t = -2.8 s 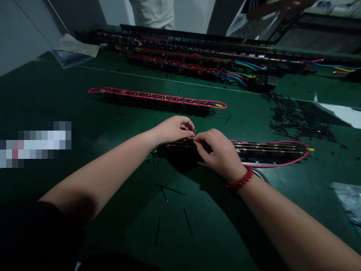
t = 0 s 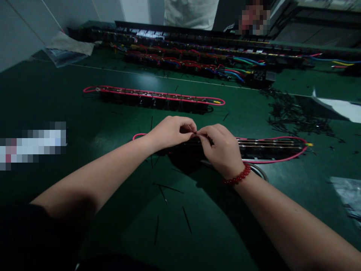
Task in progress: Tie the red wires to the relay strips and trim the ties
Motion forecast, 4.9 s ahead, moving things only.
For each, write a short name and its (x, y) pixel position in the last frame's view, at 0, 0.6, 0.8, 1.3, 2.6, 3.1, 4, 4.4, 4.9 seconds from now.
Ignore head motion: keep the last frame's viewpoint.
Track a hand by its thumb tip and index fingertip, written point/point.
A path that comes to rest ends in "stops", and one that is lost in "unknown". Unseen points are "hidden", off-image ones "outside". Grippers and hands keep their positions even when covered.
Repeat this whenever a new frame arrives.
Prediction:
black relay strip with red wire: (221, 148) (220, 148) (220, 147) (221, 148) (220, 147) (219, 147) (215, 145) (212, 144) (201, 141)
black cable tie: (196, 133) (196, 133) (196, 133) (196, 133) (198, 133) (185, 124) stops
left hand: (192, 135)/(195, 135) (190, 135)/(196, 135) (189, 135)/(195, 135) (190, 135)/(196, 135) (187, 137)/(189, 139) (188, 134)/(189, 137) (187, 129)/(185, 134) (184, 129)/(181, 134) (172, 124)/(169, 129)
right hand: (201, 133)/(197, 137) (200, 133)/(197, 136) (200, 133)/(196, 136) (200, 134)/(197, 137) (207, 129)/(206, 130) (200, 134)/(198, 123) (194, 146)/(193, 136) (194, 145)/(194, 132) (192, 154)/(187, 150)

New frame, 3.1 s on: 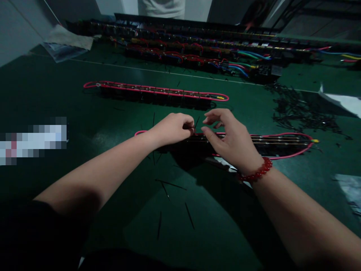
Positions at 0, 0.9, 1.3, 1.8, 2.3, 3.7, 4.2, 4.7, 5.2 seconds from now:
black relay strip with red wire: (223, 144) (219, 142) (216, 140) (204, 138) (200, 135) (198, 135) (199, 134) (201, 134) (205, 133)
black cable tie: (171, 184) (171, 184) (171, 184) (171, 184) (173, 178) (220, 123) (213, 126) (207, 131) (206, 128)
left hand: (191, 131)/(192, 134) (190, 126)/(187, 130) (187, 126)/(184, 131) (175, 120)/(172, 125) (170, 116)/(167, 120) (189, 118)/(190, 121) (203, 118)/(203, 123) (203, 119)/(203, 122) (203, 122)/(207, 117)
right hand: (203, 130)/(202, 119) (197, 143)/(196, 133) (197, 141)/(197, 128) (195, 151)/(190, 146) (177, 174)/(173, 171) (221, 119)/(226, 112) (216, 129)/(211, 129) (211, 134)/(208, 137) (209, 133)/(207, 134)

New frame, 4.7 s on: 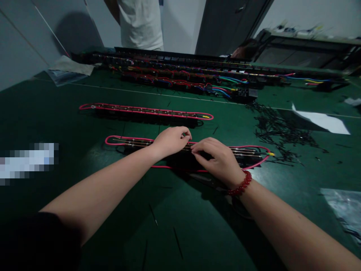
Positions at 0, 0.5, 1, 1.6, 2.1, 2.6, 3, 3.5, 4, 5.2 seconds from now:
black relay strip with red wire: (187, 151) (190, 150) (192, 151) (190, 151) (190, 151) (190, 151) (188, 150) (186, 152) (186, 151) (179, 155)
black-handled scissors: (225, 190) (225, 190) (225, 190) (225, 190) (225, 190) (225, 190) (225, 190) (225, 190) (225, 190) (240, 161)
black cable tie: (190, 149) (189, 147) (192, 144) (196, 142) (196, 142) (197, 142) (196, 141) (196, 139) (195, 139) (184, 136)
left hand: (189, 137)/(190, 140) (189, 139)/(193, 135) (189, 138)/(192, 136) (189, 139)/(196, 141) (190, 140)/(196, 142) (191, 140)/(197, 141) (193, 139)/(197, 141) (193, 142)/(195, 142) (190, 143)/(189, 145) (171, 149)/(171, 145)
right hand: (195, 152)/(192, 154) (194, 151)/(191, 152) (195, 147)/(193, 147) (198, 144)/(197, 144) (199, 144)/(197, 144) (199, 144)/(199, 144) (199, 142)/(198, 143) (199, 140)/(195, 142) (203, 135)/(200, 137) (240, 180)/(247, 155)

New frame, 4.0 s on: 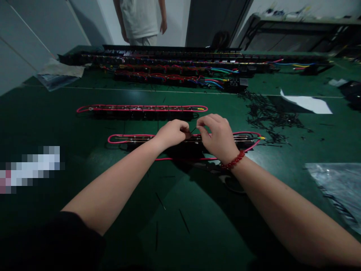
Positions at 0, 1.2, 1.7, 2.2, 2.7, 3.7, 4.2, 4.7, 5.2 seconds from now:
black-handled scissors: (222, 174) (233, 146) (210, 147) (215, 146) (210, 145) stops
black cable tie: (193, 130) (182, 128) stops
left hand: (189, 135)/(187, 137) (171, 142)/(171, 138) (162, 147)/(169, 140) stops
right hand: (200, 126)/(197, 129) (235, 162)/(240, 141) (218, 156)/(222, 149) (224, 153)/(230, 149) (219, 152)/(224, 147) stops

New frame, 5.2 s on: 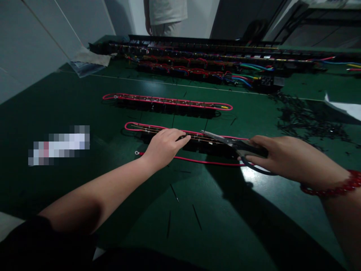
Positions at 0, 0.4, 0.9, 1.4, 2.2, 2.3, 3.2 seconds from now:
black-handled scissors: (236, 146) (236, 146) (236, 146) (238, 146) (219, 137) (210, 136) (203, 136)
left hand: (181, 141)/(190, 137) (181, 141)/(190, 137) (181, 141)/(189, 137) (180, 141)/(189, 137) (175, 139)/(180, 135) stops
right hand: (245, 154)/(249, 150) (245, 153)/(249, 150) (246, 154)/(250, 151) (247, 155)/(246, 149) (223, 144)/(231, 142) (216, 142)/(225, 140) (208, 141)/(215, 140)

